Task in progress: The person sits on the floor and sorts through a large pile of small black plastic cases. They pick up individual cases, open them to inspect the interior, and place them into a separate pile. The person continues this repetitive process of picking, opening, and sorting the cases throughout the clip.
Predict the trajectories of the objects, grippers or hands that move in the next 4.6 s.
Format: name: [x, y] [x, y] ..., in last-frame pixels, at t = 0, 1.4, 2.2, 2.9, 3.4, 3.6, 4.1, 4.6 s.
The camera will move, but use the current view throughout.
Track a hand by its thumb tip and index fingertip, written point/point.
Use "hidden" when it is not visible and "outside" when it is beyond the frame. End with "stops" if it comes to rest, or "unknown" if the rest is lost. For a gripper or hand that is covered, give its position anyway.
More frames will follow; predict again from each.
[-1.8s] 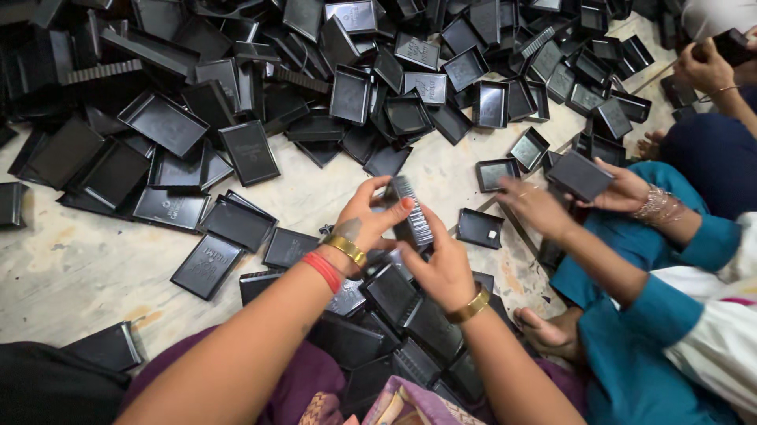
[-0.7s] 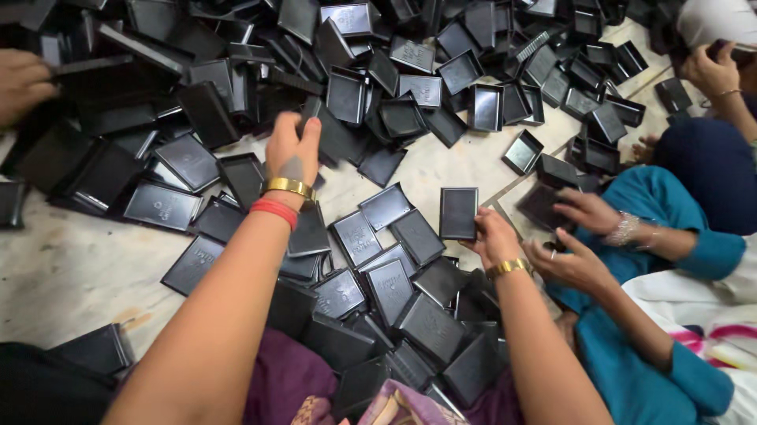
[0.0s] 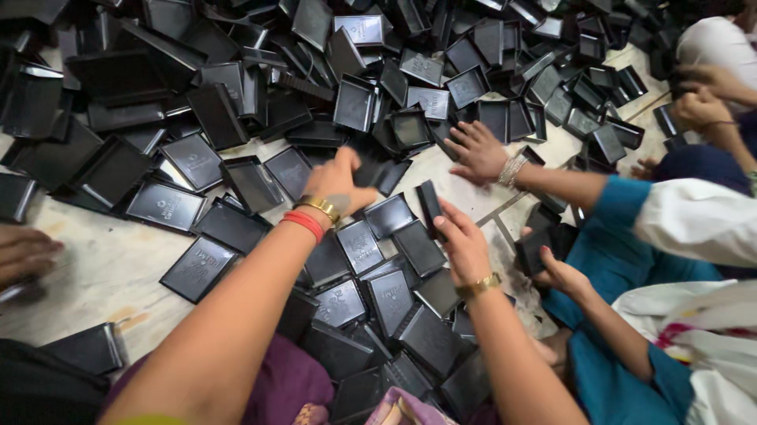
black plastic case: [431, 209] [454, 282] [476, 254] [445, 257] [426, 338] [387, 307] stops
black plastic case lid: hidden [326, 184] [461, 232] [431, 243] hidden hidden hidden hidden
left hand: [370, 197]/[354, 165] [438, 249]/[438, 238] [460, 263]/[439, 211] [452, 264]/[421, 215] [446, 256]/[431, 267] [359, 190]/[350, 174] [357, 156]/[359, 106] [338, 194]/[341, 173]
right hand: [439, 222]/[440, 200] [425, 301]/[469, 234] [467, 270]/[479, 240] [434, 288]/[455, 245] [458, 294]/[446, 289] [426, 324]/[414, 327] [399, 169]/[400, 118] [436, 198]/[426, 160]

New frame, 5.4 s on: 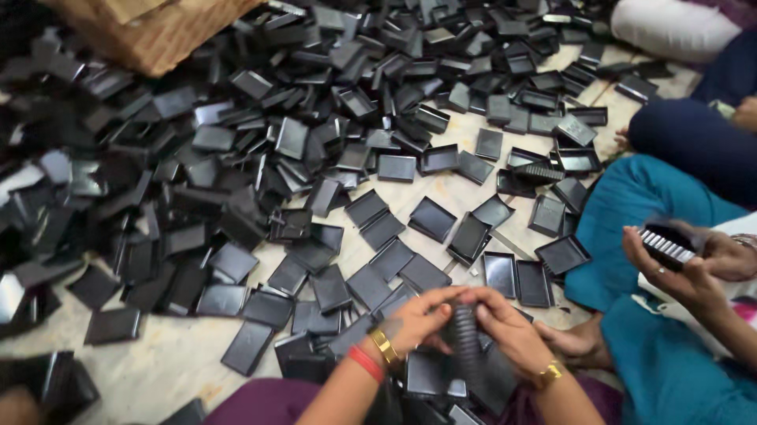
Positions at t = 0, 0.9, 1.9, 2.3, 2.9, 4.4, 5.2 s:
black plastic case: [466, 336] [433, 306] hidden hidden hidden hidden hidden
black plastic case: [468, 237] [468, 237] [466, 227] [449, 279] [434, 289] [433, 284] hidden
black plastic case: [499, 275] [499, 275] [499, 275] [499, 275] [499, 275] [499, 275] [492, 243]
left hand: [445, 306]/[457, 287] [443, 329]/[435, 284] [426, 278]/[409, 248] [474, 305]/[455, 252] [425, 305]/[429, 261] [419, 261]/[416, 260] [385, 248]/[385, 249]
right hand: [480, 313]/[467, 304] [451, 320]/[445, 296] [470, 243]/[473, 238] [480, 335]/[478, 294] [453, 327]/[452, 283] [458, 310]/[452, 298] [488, 261]/[493, 232]

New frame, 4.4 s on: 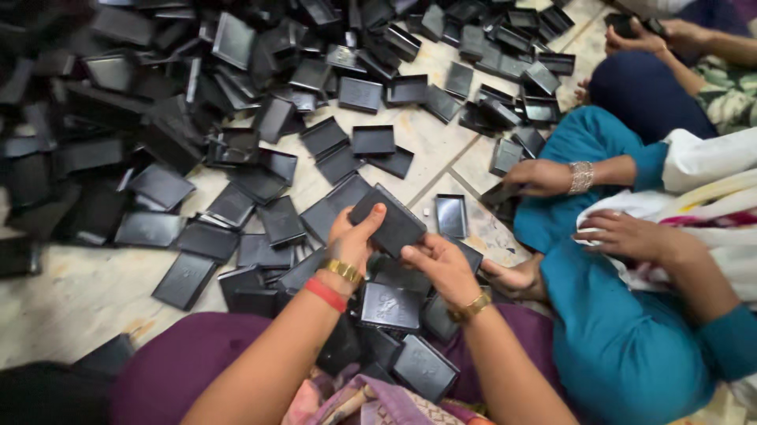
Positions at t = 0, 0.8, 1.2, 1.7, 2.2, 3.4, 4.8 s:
black plastic case: [451, 216] [447, 185] [435, 182] [424, 234] [403, 237] [418, 243] hidden
bunch of black plastic cases: hidden hidden hidden hidden hidden [293, 194] [388, 229]
left hand: [376, 197]/[372, 196] [339, 184]/[339, 184] [362, 177]/[355, 163] [417, 255]/[393, 202] [406, 224]/[381, 210] [296, 178]/[283, 188] [366, 212]/[374, 217]
right hand: [411, 247]/[405, 237] [441, 203]/[450, 175] [425, 183]/[440, 165] [441, 237]/[433, 216] [414, 262]/[414, 241] [421, 245]/[414, 225] [409, 225]/[397, 227]

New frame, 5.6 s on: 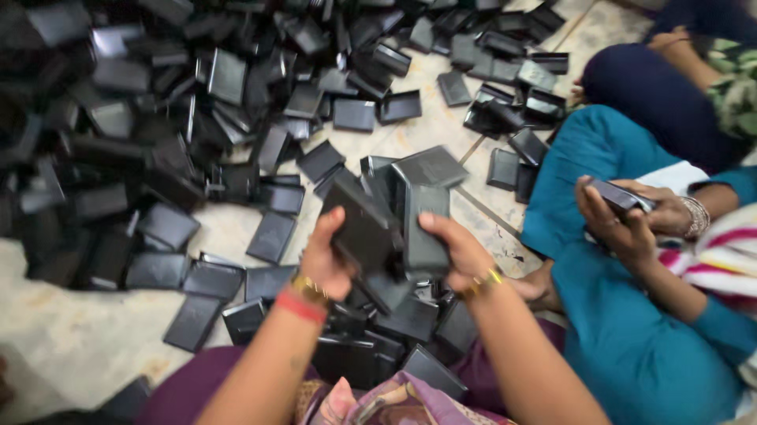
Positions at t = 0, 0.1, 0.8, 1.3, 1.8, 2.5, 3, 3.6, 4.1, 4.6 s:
bunch of black plastic cases: [393, 224] [409, 249] hidden hidden hidden hidden hidden hidden hidden hidden
bunch of black plastic cases: hidden hidden hidden hidden hidden hidden [464, 251] [467, 254] [436, 262] [435, 262]
left hand: [340, 212]/[369, 207] [353, 251]/[391, 232] unknown
right hand: [426, 222]/[411, 217] [455, 259]/[445, 221] unknown

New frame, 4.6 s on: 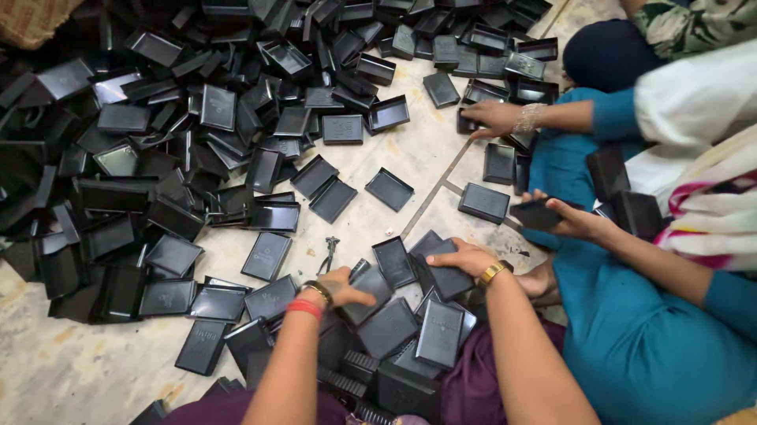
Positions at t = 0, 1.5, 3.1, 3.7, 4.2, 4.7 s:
bunch of black plastic cases: [442, 268] [548, 398] hidden hidden hidden hidden
left hand: [373, 300]/[348, 275] [523, 409]/[514, 348] [99, 379]/[55, 362] [172, 314]/[157, 276] [140, 215]/[162, 208] [299, 323]/[279, 296]
right hand: [429, 260]/[443, 248] [562, 419]/[580, 346] [519, 330]/[536, 275] unknown

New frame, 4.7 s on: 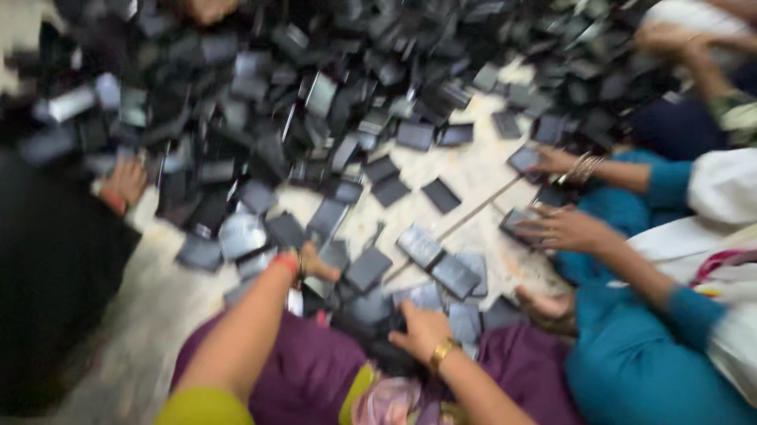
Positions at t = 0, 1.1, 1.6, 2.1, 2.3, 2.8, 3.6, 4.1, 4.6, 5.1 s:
bunch of black plastic cases: hidden [435, 276] [434, 298] [417, 232] [412, 248] [489, 223] [423, 221] [414, 242] [545, 297] hidden
left hand: [335, 289]/[321, 264] [422, 270]/[413, 254] [406, 263]/[409, 255] [374, 281]/[360, 273] [394, 254]/[384, 254] [414, 289]/[379, 249] [405, 231]/[410, 227] [397, 241]/[408, 239] [388, 245]/[433, 214] outside/[567, 338]
right hand: [390, 341]/[402, 310] [422, 284]/[437, 257] [435, 304]/[442, 276] [408, 235]/[431, 225] [407, 251]/[431, 230] [487, 208]/[485, 214] [455, 221]/[460, 216] [439, 242]/[438, 226] [539, 330]/[573, 291] outside

